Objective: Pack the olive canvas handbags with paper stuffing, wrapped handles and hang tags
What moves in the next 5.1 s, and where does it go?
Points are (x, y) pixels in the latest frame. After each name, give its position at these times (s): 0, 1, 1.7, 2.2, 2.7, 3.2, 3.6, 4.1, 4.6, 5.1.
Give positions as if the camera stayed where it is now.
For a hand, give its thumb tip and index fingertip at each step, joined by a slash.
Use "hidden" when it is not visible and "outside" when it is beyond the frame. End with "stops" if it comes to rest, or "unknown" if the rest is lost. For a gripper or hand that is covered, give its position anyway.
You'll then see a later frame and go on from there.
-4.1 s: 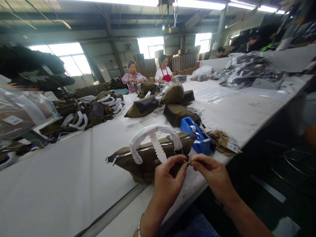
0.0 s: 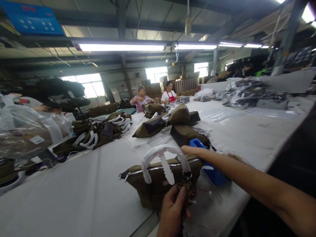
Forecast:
leopard-print bag charm with tassel: (186, 190) (187, 191) (194, 196) (198, 202) (194, 197) (194, 198) (195, 198) (194, 195) (192, 197) (188, 198)
white wrapping paper sheet: hidden (248, 195) outside outside (210, 232) (205, 231) (199, 232) (202, 230) (202, 229) (196, 224)
left hand: (186, 187)/(190, 189) (185, 183)/(190, 191) (194, 190)/(196, 199) (200, 196)/(202, 209) (196, 196)/(201, 209) (188, 205)/(192, 221) (190, 200)/(190, 195) (194, 199)/(191, 191) (192, 199)/(190, 190) (192, 202)/(191, 191)

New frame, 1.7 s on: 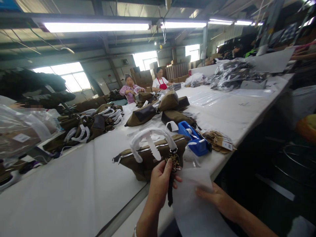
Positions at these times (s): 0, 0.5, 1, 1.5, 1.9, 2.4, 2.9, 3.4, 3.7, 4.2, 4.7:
white wrapping paper sheet: (195, 201) (187, 193) (186, 186) (183, 185) (178, 187) (181, 186) (181, 185) (177, 183) (176, 177) (174, 161) (170, 190)
left hand: (174, 158)/(177, 166) (178, 162)/(181, 172) (176, 163)/(182, 173) (170, 171)/(174, 182) (171, 166)/(173, 164) (176, 166)/(174, 162) (174, 166)/(174, 161) (174, 169)/(174, 161) (171, 169)/(168, 156) (183, 172)/(167, 155) (166, 167)/(168, 160)
right hand: (197, 188)/(188, 185) (182, 170)/(178, 174) unknown

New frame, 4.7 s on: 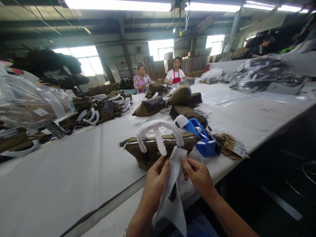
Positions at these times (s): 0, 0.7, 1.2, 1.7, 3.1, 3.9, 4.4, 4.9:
white wrapping paper sheet: (172, 184) (176, 183) (177, 180) (176, 179) (174, 181) (175, 177) (175, 176) (175, 180)
piece of clear tape: hidden hidden (207, 135) (214, 135) (183, 156) hidden hidden hidden
left hand: (172, 162)/(174, 155) (180, 164)/(179, 166) stops
right hand: (181, 159)/(184, 174) (179, 159)/(179, 165) (208, 139)/(207, 138) (216, 136)/(214, 136) (183, 154)/(189, 166) (232, 182)/(222, 231) unknown

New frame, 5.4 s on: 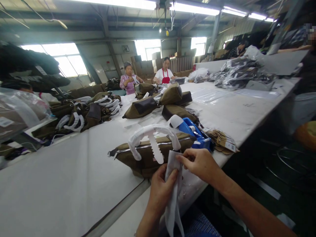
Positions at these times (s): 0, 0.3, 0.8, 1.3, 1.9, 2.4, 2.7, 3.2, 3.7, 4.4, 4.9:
white wrapping paper sheet: (174, 186) (174, 184) (180, 189) (180, 187) (178, 185) (175, 184) (175, 184) (175, 185) (176, 187) (178, 191) (180, 190)
piece of clear tape: hidden hidden hidden hidden hidden hidden (201, 133) (207, 149) (188, 186) (182, 193) hidden
left hand: (178, 169)/(178, 169) (177, 168)/(178, 168) (181, 167)/(181, 166) (183, 166)/(180, 169) (181, 190)/(179, 184) (178, 193)/(178, 191) (177, 192)/(177, 191) (178, 192)/(178, 191) (180, 196)/(178, 191) (181, 204)/(174, 188) (185, 200)/(166, 178)
right hand: (177, 156)/(183, 165) (180, 157)/(188, 170) (188, 171)/(181, 162) (184, 215)/(177, 210) (182, 205)/(189, 223) (202, 134)/(202, 135) (203, 132)/(202, 136) (208, 146)/(207, 148) (192, 189)/(191, 192) (180, 190)/(189, 198) (176, 193)/(173, 176)

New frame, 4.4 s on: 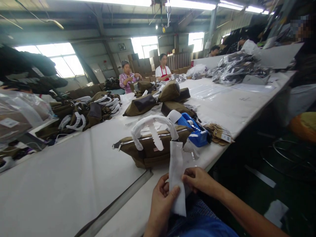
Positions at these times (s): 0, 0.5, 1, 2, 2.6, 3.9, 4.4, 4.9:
white wrapping paper sheet: (177, 176) (178, 175) (170, 142) stops
brown paper hang tag: hidden hidden hidden hidden (204, 118) (208, 116) (210, 115) (211, 113)
left hand: (179, 186)/(174, 175) (183, 182)/(166, 167) (166, 174)/(164, 170) (228, 134)/(223, 128) (223, 135)/(218, 128) (203, 122)/(200, 120) stops
right hand: (179, 175)/(187, 183) (175, 176)/(173, 164) (216, 148)/(212, 145) (218, 124)/(212, 118) (204, 115)/(205, 116) (209, 111)/(209, 113) (213, 110)/(213, 111) (214, 108)/(215, 110)

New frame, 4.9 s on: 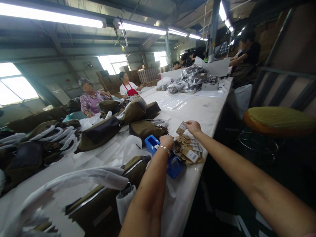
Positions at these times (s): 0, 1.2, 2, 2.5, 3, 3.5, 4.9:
brown paper hang tag: (182, 128) (185, 136) (190, 131) (179, 132) (181, 135) (180, 135) (205, 149)
right hand: (183, 123)/(184, 124) (179, 134)/(177, 133) (184, 129)/(184, 126) (177, 132)/(176, 129) (174, 133)/(175, 131) (179, 145)/(180, 142) (189, 137)/(188, 138)

